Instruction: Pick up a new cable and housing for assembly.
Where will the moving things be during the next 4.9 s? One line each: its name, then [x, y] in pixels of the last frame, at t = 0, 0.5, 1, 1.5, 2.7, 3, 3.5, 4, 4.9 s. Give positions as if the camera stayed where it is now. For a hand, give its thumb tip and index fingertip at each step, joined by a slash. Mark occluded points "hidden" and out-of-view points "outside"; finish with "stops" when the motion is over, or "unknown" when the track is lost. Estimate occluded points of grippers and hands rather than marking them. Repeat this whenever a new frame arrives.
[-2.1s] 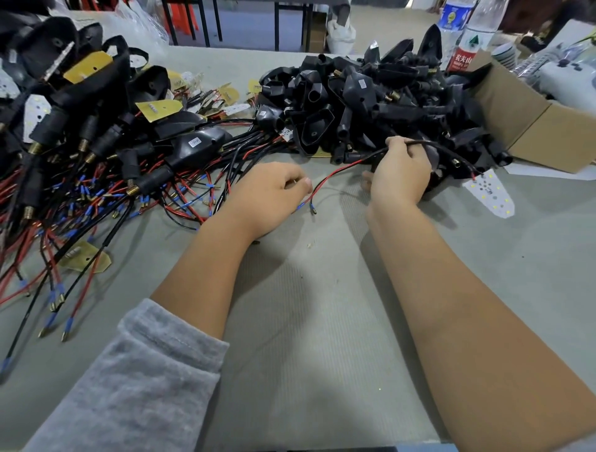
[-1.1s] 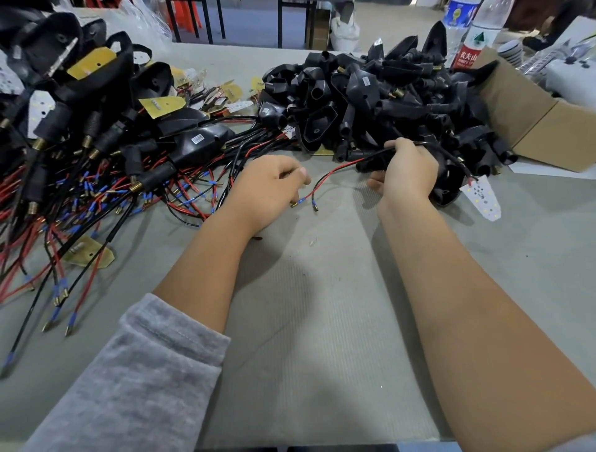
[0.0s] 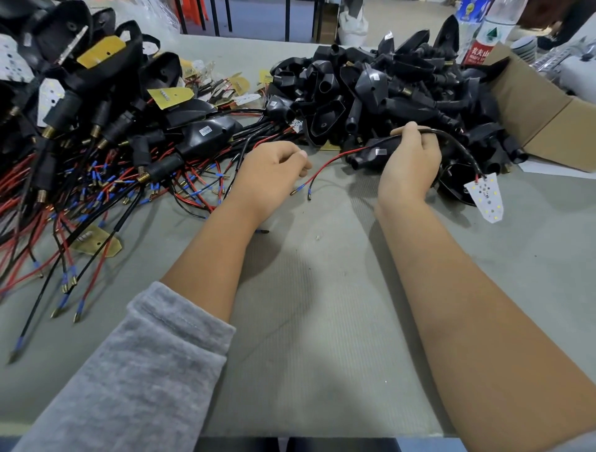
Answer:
red and black cable with LED board: [408, 132] [377, 126] [392, 115] [386, 108] [421, 101] [416, 104] [402, 106] [406, 109] [394, 116]
black plastic lamp housing: [376, 154] [321, 176] [326, 187] [326, 187] [326, 187] [329, 177] [309, 155] [313, 144] [315, 140]
left hand: [298, 153]/[313, 167] [315, 167]/[316, 153] [298, 142]/[306, 154] [310, 146]/[313, 161] [344, 182]/[309, 171] [323, 192]/[319, 165] [302, 157]/[300, 134] [306, 157]/[308, 132] [309, 156]/[302, 121]
right hand: [411, 129]/[394, 134] [354, 129]/[343, 123] [348, 126]/[341, 129] [319, 134]/[313, 135] [345, 138]/[344, 138] [343, 140]/[343, 139] [319, 151]/[323, 149] [327, 144]/[340, 140] [320, 148]/[333, 142]

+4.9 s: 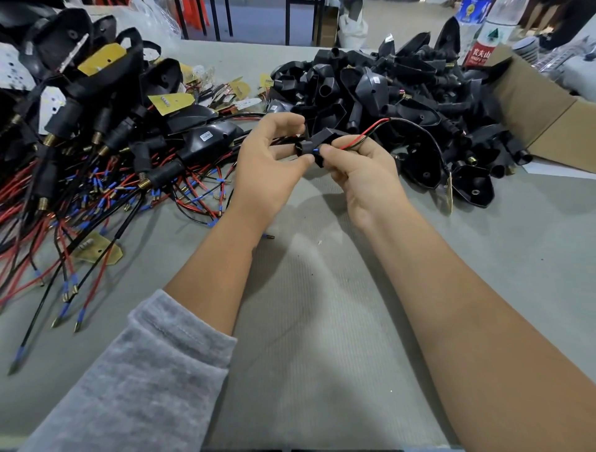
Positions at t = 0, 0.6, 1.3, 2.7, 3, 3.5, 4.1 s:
red and black cable with LED board: [396, 119] [391, 117] [369, 133] [354, 141] [260, 131] [230, 132] [236, 134]
black plastic lamp housing: [317, 144] [317, 136] [305, 131] [320, 150] [309, 124] [293, 127] [305, 145]
left hand: [310, 160]/[303, 126] [308, 137]/[311, 126] [274, 120]/[296, 119] [298, 133]/[319, 132] [253, 120]/[276, 118] [248, 121]/[266, 123] [276, 125]/[301, 129]
right hand: [321, 153]/[335, 146] [314, 148]/[318, 143] [324, 138]/[324, 139] [319, 134]/[323, 149] [324, 138]/[333, 134] [348, 145]/[347, 143] [333, 149]/[334, 147]

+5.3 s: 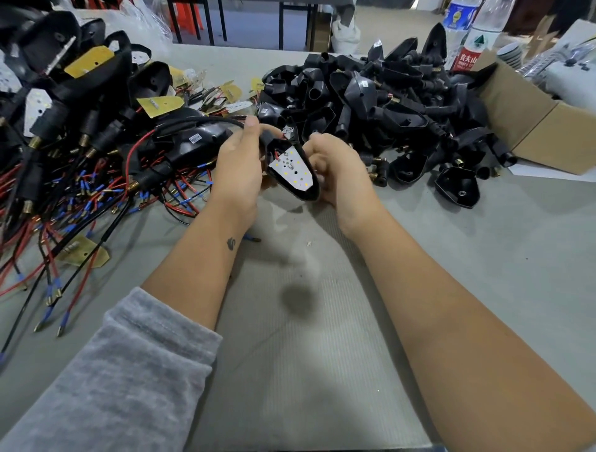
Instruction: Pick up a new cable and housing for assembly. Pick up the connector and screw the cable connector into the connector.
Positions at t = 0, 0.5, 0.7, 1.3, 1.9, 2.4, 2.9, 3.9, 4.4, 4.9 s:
red and black cable with LED board: [210, 119] [293, 123] [304, 108] [259, 149] [265, 194] [269, 174] [267, 234] [262, 239] stops
black plastic lamp housing: [293, 170] [316, 234] [328, 234] [334, 246] [319, 273] [312, 273] [322, 296] [321, 320] stops
black connector with brass thread: hidden hidden hidden hidden hidden hidden hidden hidden [342, 168] [331, 174]
left hand: [252, 119]/[283, 141] [330, 171]/[330, 199] [333, 172]/[324, 181] [223, 126]/[244, 129] [243, 144]/[252, 134] [227, 133]/[234, 128] [288, 164]/[302, 162] [299, 150]/[292, 159] [295, 147]/[308, 154] [296, 148]/[308, 158]
right hand: [294, 147]/[308, 165] [308, 150]/[300, 155] [319, 142]/[311, 146] [287, 175]/[288, 190] [285, 171]/[284, 191] [291, 161]/[283, 174] [307, 156]/[312, 164] [292, 164]/[299, 176] [350, 173]/[355, 164] [343, 173]/[340, 162]

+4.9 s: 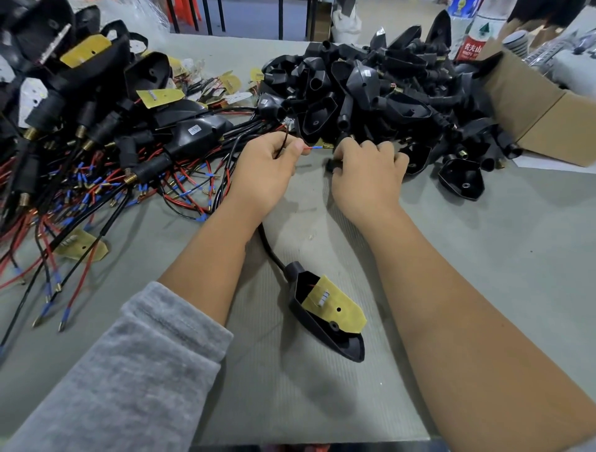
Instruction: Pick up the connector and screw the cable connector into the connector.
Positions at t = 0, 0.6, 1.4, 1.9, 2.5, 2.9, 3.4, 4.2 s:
red and black cable with LED board: [262, 233] [263, 234] [262, 232] [263, 233] [262, 228] [267, 227] [273, 220] [276, 216]
black connector with brass thread: [333, 166] [326, 148] [342, 136] [329, 144] [334, 141] [332, 143] [330, 140] [320, 151]
left hand: [298, 139]/[310, 150] [293, 138]/[302, 147] [312, 142]/[318, 150] [307, 144]/[308, 151] [302, 153]/[304, 147] [297, 157]/[300, 145] [301, 167]/[301, 141] [294, 153]/[295, 139]
right hand: [345, 165]/[343, 154] [328, 156]/[319, 144] [346, 124]/[341, 131] [328, 130]/[323, 140] [321, 140]/[322, 136] [320, 138]/[322, 135] [339, 127]/[321, 132] [337, 127]/[311, 135]

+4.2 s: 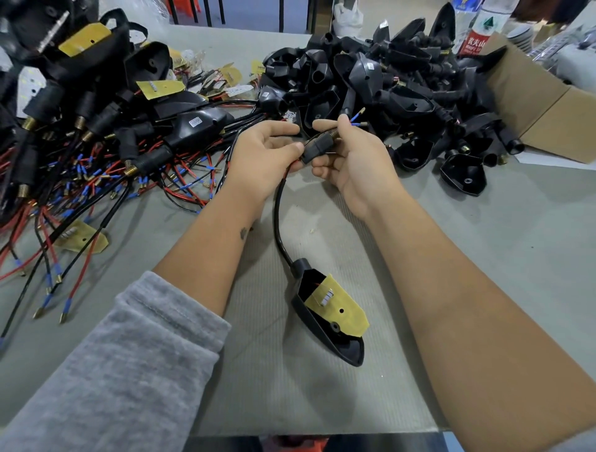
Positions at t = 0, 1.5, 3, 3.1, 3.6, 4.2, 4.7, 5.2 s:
red and black cable with LED board: [277, 210] [308, 216] [346, 207] [341, 207] [333, 189] [328, 195] [332, 192] [327, 192]
black plastic lamp housing: [327, 314] [342, 354] [348, 327] [354, 327] [360, 299] stops
black connector with brass thread: [321, 144] [326, 152] [344, 141] [341, 140] [331, 134] [323, 141] [327, 138] [335, 136]
left hand: [296, 146]/[296, 132] [280, 114]/[291, 106] [313, 148]/[313, 154] [306, 145]/[308, 149] [300, 142]/[301, 143] [303, 143]/[307, 142] [297, 143]/[304, 142] [290, 131]/[294, 135]
right hand: [339, 121]/[312, 128] [347, 124]/[323, 137] [370, 115]/[343, 125] [365, 116]/[340, 125] [345, 130]/[337, 124] [326, 135]/[329, 131] [331, 132]/[334, 128] [341, 128]/[341, 131]

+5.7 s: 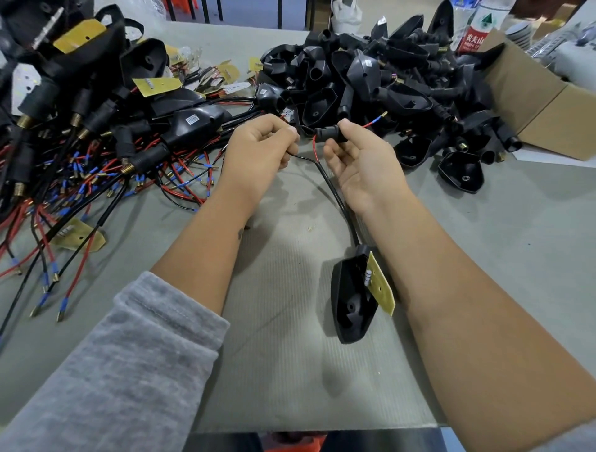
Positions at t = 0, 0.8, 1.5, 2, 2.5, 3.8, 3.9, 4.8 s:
red and black cable with LED board: [331, 186] [323, 191] [326, 189] [318, 192] [315, 192] [286, 203] [291, 189] [284, 155]
black plastic lamp housing: [354, 296] [355, 295] [356, 297] [357, 299] [359, 300] [331, 272] [326, 267] [280, 253]
black connector with brass thread: [332, 134] [319, 136] [322, 135] [323, 135] [328, 132] [331, 121] [342, 117] [304, 142]
left hand: [291, 133]/[298, 142] [292, 131]/[299, 131] [300, 140]/[302, 141] [306, 154]/[309, 143] [304, 148]/[310, 150] [300, 139]/[310, 143] [298, 141]/[308, 144] [281, 116]/[288, 131]
right hand: [336, 127]/[336, 129] [328, 129]/[328, 129] [324, 130]/[333, 126] [324, 125]/[329, 127] [331, 120]/[326, 129] [330, 117]/[327, 120] [341, 113]/[336, 114] [301, 134]/[303, 150]

